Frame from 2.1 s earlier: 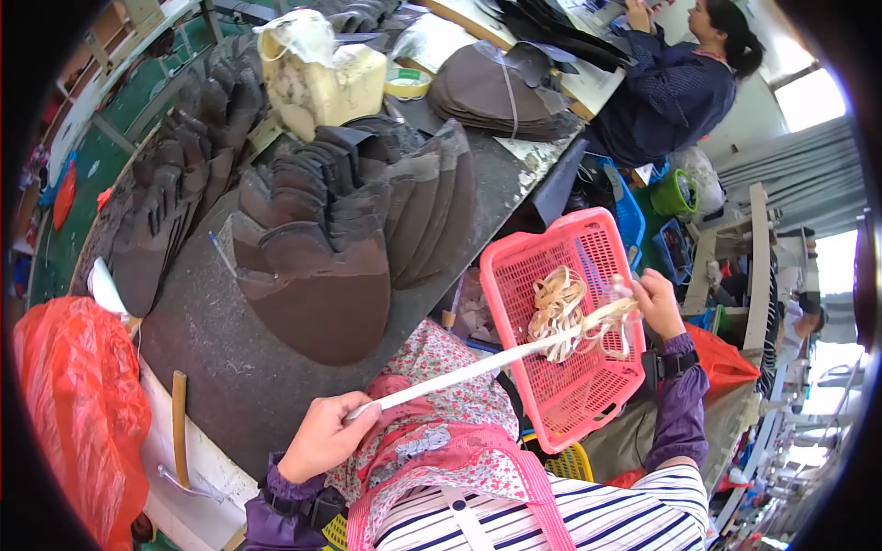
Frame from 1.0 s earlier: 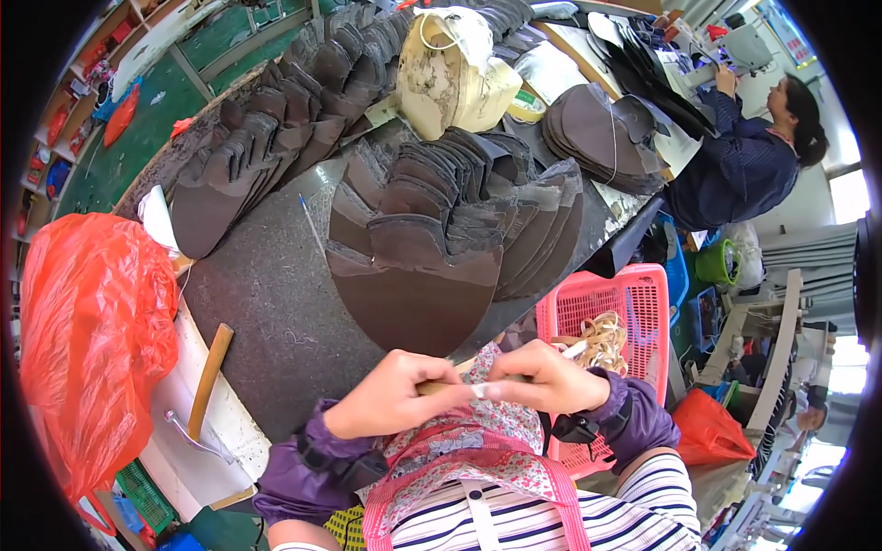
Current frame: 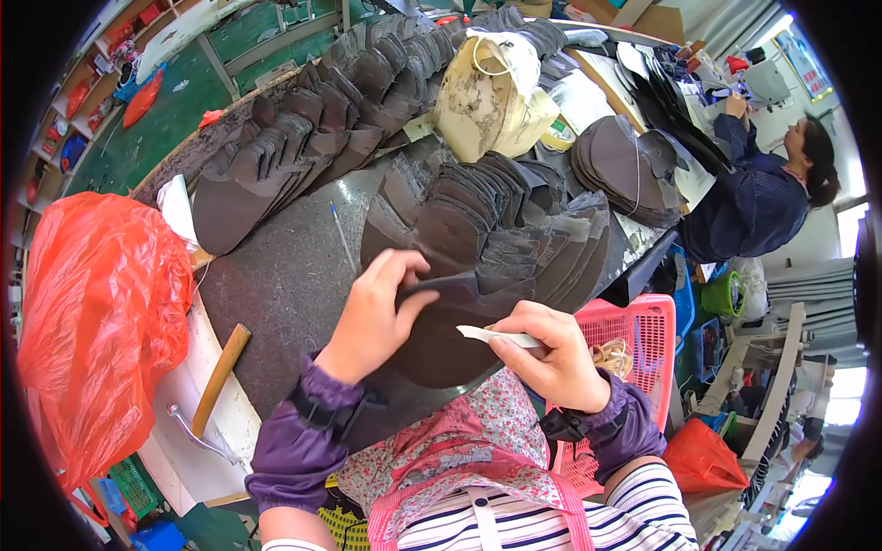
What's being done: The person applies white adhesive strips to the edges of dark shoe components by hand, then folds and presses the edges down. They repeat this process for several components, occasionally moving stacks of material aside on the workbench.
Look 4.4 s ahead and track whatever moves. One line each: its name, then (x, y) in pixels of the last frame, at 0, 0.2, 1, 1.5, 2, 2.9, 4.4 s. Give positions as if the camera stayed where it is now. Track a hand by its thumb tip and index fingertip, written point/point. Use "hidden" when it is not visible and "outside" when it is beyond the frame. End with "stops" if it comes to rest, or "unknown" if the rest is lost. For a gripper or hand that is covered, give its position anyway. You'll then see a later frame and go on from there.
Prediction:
white adhesive strip with tan backing: (503, 337) (473, 365) (433, 367) (440, 348) (450, 368) (478, 421) (499, 341)
dark brown shoe upper piece: (444, 331) (421, 355) (425, 415) (432, 416) (384, 387) (227, 505) (227, 505)
dark brown shoe upper piece: hidden (428, 279) (428, 279) (428, 279) (428, 279) (340, 453) (456, 372)
left hand: (429, 296)/(424, 262) (405, 370)/(395, 341) (408, 381)/(399, 363) (414, 395)/(417, 376) (380, 326)/(357, 299) (401, 441)/(329, 405) (444, 344)/(438, 332)
right hand: (494, 341)/(493, 331) (466, 369)/(461, 359) (423, 377)/(426, 364) (442, 366)/(448, 349) (557, 334)/(552, 339) (474, 425)/(488, 438) (490, 342)/(507, 324)

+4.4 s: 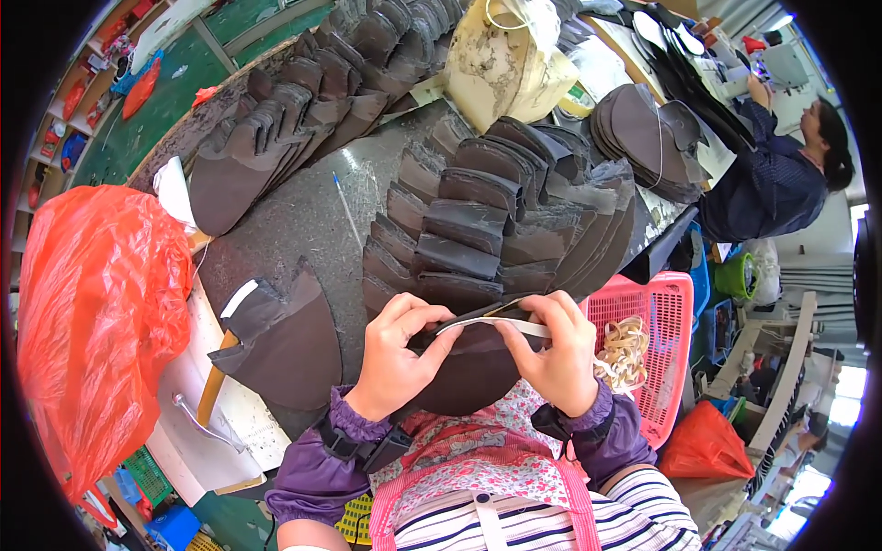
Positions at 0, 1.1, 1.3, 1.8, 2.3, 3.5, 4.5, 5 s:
white adhesive strip with tan backing: (513, 325) (446, 389) (453, 339) (470, 291) (526, 316) (432, 292) (517, 324) (448, 371)
dark brown shoe upper piece: (466, 361) (289, 361) (289, 361) (289, 361) (289, 361) hidden hidden hidden
dark brown shoe upper piece: hidden (431, 338) (441, 370) (451, 346) (474, 359) (280, 366) (280, 366) hidden
dark brown shoe upper piece: hidden hidden hidden hidden (424, 297) (426, 342) (467, 374) (319, 397)
left hand: (452, 329)/(446, 316) (452, 406)/(443, 367) (443, 369)/(437, 334) (451, 303)/(442, 279) (459, 352)/(453, 339) (421, 283)/(419, 250) (455, 380)/(459, 367) (280, 381)/(260, 362)
right hand: (502, 326)/(521, 307) (457, 399)/(455, 396) (466, 349)/(463, 342) (477, 303)/(483, 297) (525, 300)/(556, 285) (450, 301)/(450, 293) (511, 324)/(532, 305) (483, 350)/(486, 362)

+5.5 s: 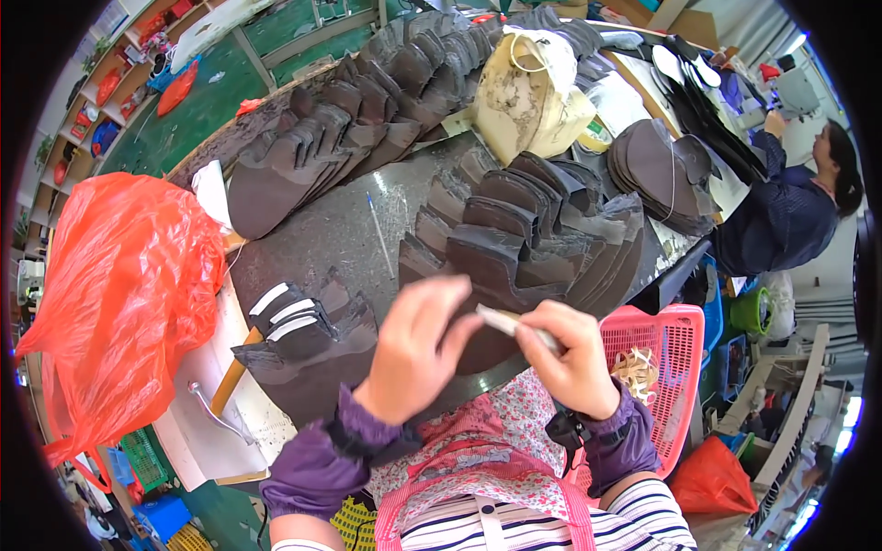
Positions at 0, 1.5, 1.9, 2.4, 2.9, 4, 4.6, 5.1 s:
white adhesive strip with tan backing: (510, 325) (551, 336) (456, 326) (462, 359) (539, 329) (507, 356) (469, 349) (498, 391)
dark brown shoe upper piece: (475, 314) (492, 367) (464, 397) (336, 396) (310, 374) (310, 374) (310, 374) hidden
dark brown shoe upper piece: hidden (485, 268) (485, 268) (485, 268) (485, 268) (468, 391) (459, 406) (315, 363)
left hand: (475, 322)/(464, 288) (482, 355)/(480, 337) (446, 408)/(445, 393) (289, 362)/(274, 341) (528, 340)/(534, 309) (468, 361)/(468, 344) (450, 402)/(450, 389) (417, 389)/(390, 341)
right hand: (519, 334)/(519, 327) (531, 324)/(611, 273) (471, 371)/(476, 350) (490, 355)/(492, 354) (543, 337)/(539, 335) (502, 364)/(515, 337) (473, 378)/(481, 361) (484, 372)/(495, 369)

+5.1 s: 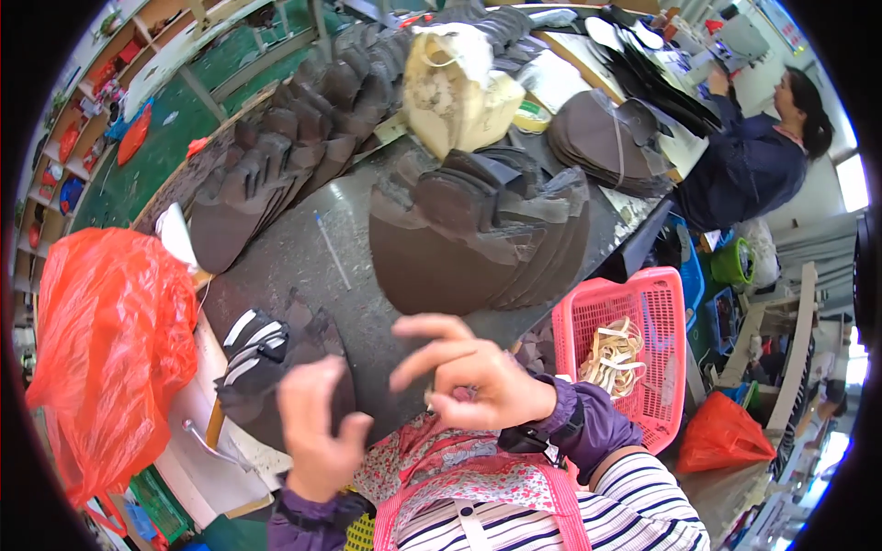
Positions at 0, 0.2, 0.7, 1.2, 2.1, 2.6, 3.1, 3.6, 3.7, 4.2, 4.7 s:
white adhesive strip with tan backing: (444, 397) (443, 368) (516, 283) (482, 359) (464, 355) (417, 341) (470, 355) (532, 292) (538, 294) (421, 364) (419, 361)
dark brown shoe upper piece: (444, 251) (444, 251) (445, 252) (448, 394) (429, 400) (370, 427) (275, 393) stops
dark brown shoe upper piece: hidden hidden hidden (442, 259) (442, 259) (442, 259) (442, 259) (444, 264) (451, 292) (442, 403) (439, 407)
left hand: (369, 406)/(334, 364) (451, 382)/(439, 349) (426, 202)/(427, 167) (434, 354)/(423, 327) (407, 383)/(406, 372) (326, 425)/(320, 413) (465, 367)/(457, 336) (443, 205)/(442, 171) (441, 258)/(438, 226) (425, 366)/(410, 340) (416, 370)/(413, 350)
right hand: (425, 380)/(437, 376) (448, 376)/(458, 376) (533, 296)/(528, 295) (483, 358)/(480, 346) (455, 342)/(471, 318) (427, 364)/(435, 365) (468, 362)/(467, 365) (536, 303)/(525, 290) (542, 304)/(531, 290) (436, 371)/(430, 364) (432, 370)/(429, 358)

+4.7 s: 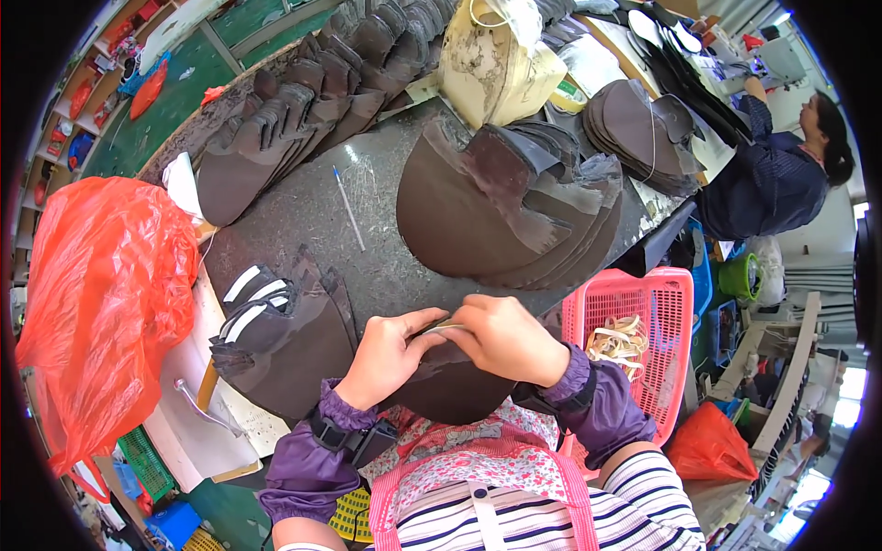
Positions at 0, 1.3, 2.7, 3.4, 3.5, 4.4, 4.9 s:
white adhesive strip with tan backing: (441, 326) (510, 294) (503, 331) (498, 330) (494, 323) (442, 323) (489, 308)
dark brown shoe upper piece: (452, 379) (313, 337) (297, 341) stops
dark brown shoe upper piece: (475, 209) (475, 209) (478, 360) (470, 347) (472, 347) (453, 363) (462, 354)
left hand: (437, 336)/(436, 315) (271, 315)/(254, 270) (485, 355)/(491, 343) (479, 362)/(476, 353) (471, 362)/(469, 351) (438, 338)/(425, 307) (434, 325)/(427, 318)
right hand: (454, 338)/(453, 325) (522, 310)/(515, 299) (530, 367)/(510, 337) (506, 365)/(508, 349) (507, 352)/(516, 349) (452, 329)/(464, 325) (492, 316)/(506, 296)

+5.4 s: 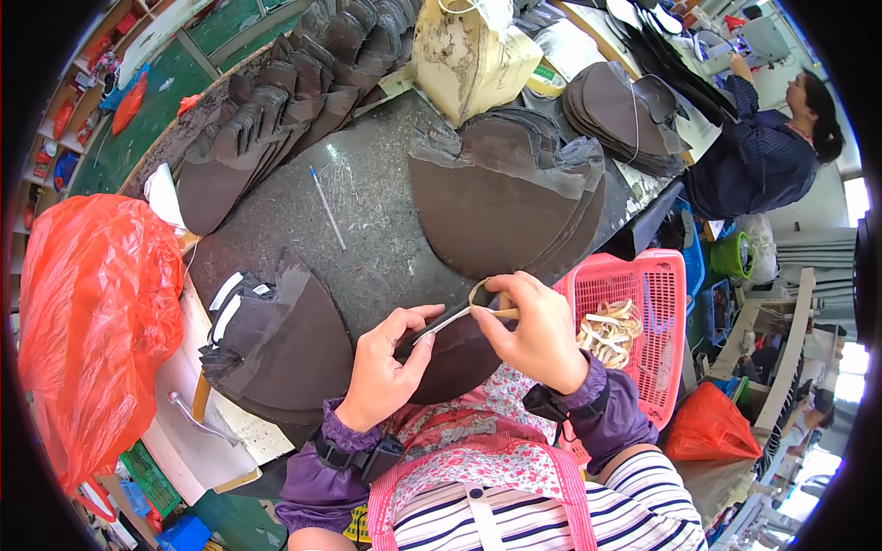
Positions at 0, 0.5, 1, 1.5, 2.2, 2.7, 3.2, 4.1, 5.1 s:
white adhesive strip with tan backing: (482, 303) (471, 284) (508, 354) (558, 343) (569, 288) (596, 229) (604, 232) (440, 328) (428, 344)
dark brown shoe upper piece: (452, 358) (421, 384) (275, 346) stops
dark brown shoe upper piece: (493, 201) (493, 201) (493, 201) (493, 201) (493, 201) (509, 199) (506, 197) (446, 381) (443, 406)
left hand: (425, 337)/(426, 328) (364, 383)/(361, 372) (479, 366)/(503, 344) (515, 346)/(539, 318) (579, 310)/(577, 277) (497, 147)/(488, 109) (498, 142)/(479, 102) (428, 343)/(415, 318) (426, 404)/(428, 391)
right hand: (478, 314)/(493, 288) (463, 315)/(468, 311) (511, 374)/(511, 356) (568, 344)/(567, 324) (577, 303)/(570, 304) (605, 248)/(595, 246) (616, 254)/(603, 248) (434, 331)/(431, 326) (430, 349)/(436, 340)

